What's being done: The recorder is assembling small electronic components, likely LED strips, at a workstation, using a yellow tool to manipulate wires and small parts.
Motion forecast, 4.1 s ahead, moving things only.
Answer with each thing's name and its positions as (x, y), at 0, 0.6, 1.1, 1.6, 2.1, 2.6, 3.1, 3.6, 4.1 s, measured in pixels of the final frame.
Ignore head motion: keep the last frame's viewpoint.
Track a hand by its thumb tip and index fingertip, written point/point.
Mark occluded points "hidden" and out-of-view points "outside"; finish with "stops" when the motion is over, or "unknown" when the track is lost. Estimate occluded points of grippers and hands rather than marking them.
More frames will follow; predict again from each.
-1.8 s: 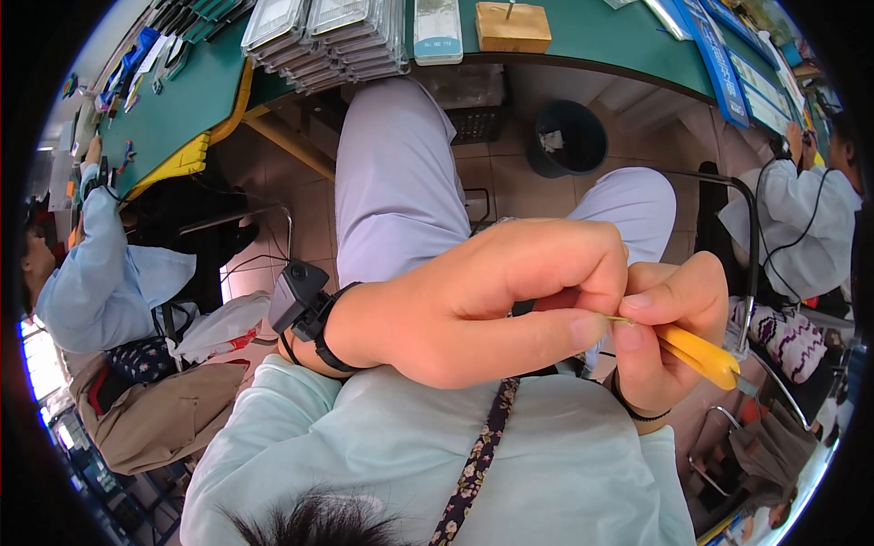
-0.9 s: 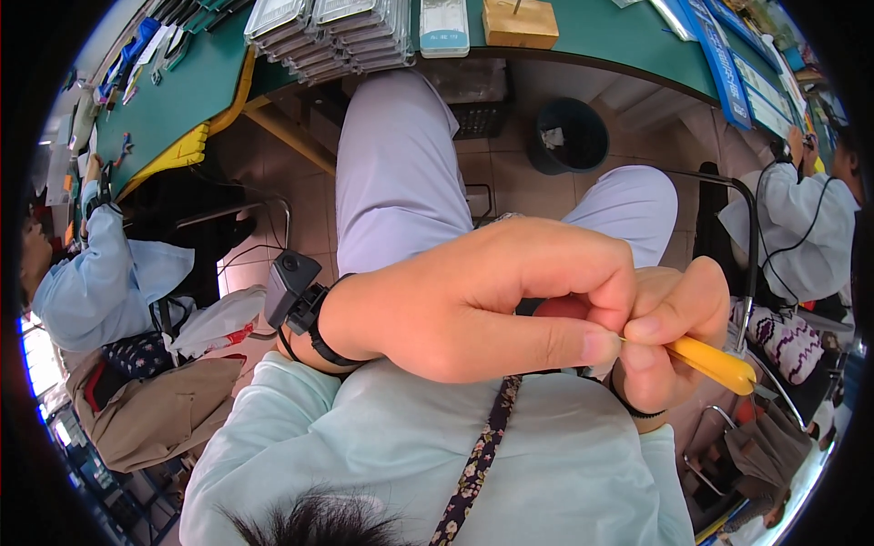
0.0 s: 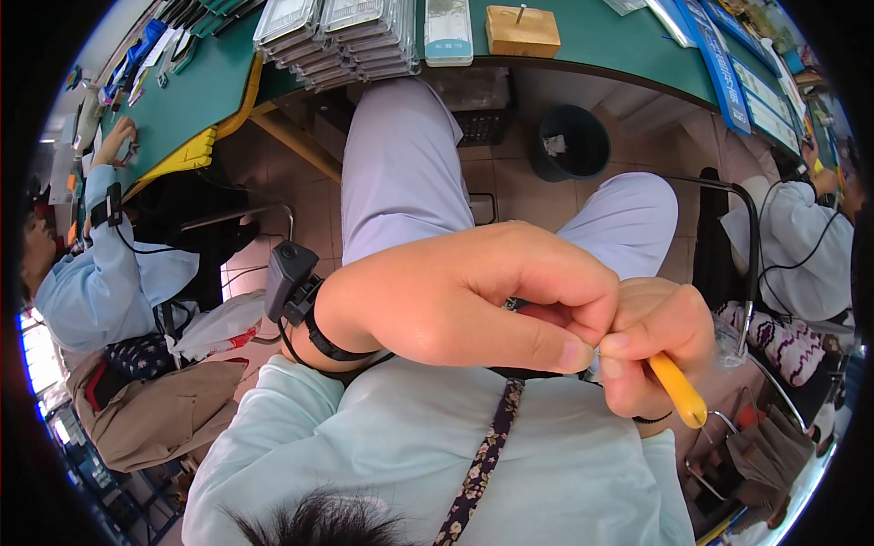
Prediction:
yellow utility knife: (675, 388) (703, 361) (662, 352) (641, 252) (608, 142) (611, 129) (625, 112) stops
left hand: (564, 369)/(546, 354) (572, 370)/(550, 359) (577, 326)/(555, 317) (556, 285)/(541, 279) (537, 282)/(521, 281) (510, 285)/(493, 283) (508, 282)/(493, 282) (517, 278)/(501, 279) (518, 274)/(505, 273)
right hand: (582, 370)/(609, 335) (610, 357)/(636, 331) (588, 324)/(615, 301) (608, 251)/(625, 240) (603, 150)/(608, 159) (615, 137)/(620, 137) (621, 120)/(623, 117) (624, 114)/(623, 112) (621, 111)/(621, 110)

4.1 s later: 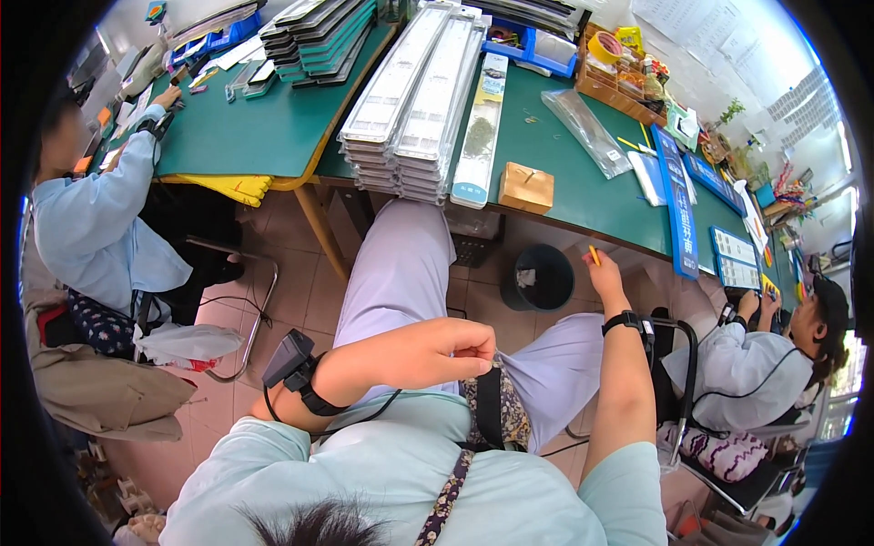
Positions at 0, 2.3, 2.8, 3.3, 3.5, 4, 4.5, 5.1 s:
yellow utility knife: (595, 257) (653, 403) (576, 275) (579, 266) (582, 268) (577, 266) (588, 329) (570, 395)
small thin yellow-green wire piece: hidden hidden hidden hidden hidden hidden (516, 324) (555, 387)
left hand: (487, 370)/(477, 369) (489, 382)/(479, 379) (494, 379)/(482, 375) (488, 370)/(481, 368) (489, 368)/(482, 365) (487, 362)/(478, 359) (508, 330)/(498, 337) (541, 395)/(530, 390)
right hand: (588, 257)/(589, 256) (621, 406)/(626, 398) (574, 280)/(585, 279) (578, 271)/(582, 268) (582, 270)/(587, 268) (574, 268)/(585, 268) (580, 333)/(586, 310) (560, 385)/(573, 354)

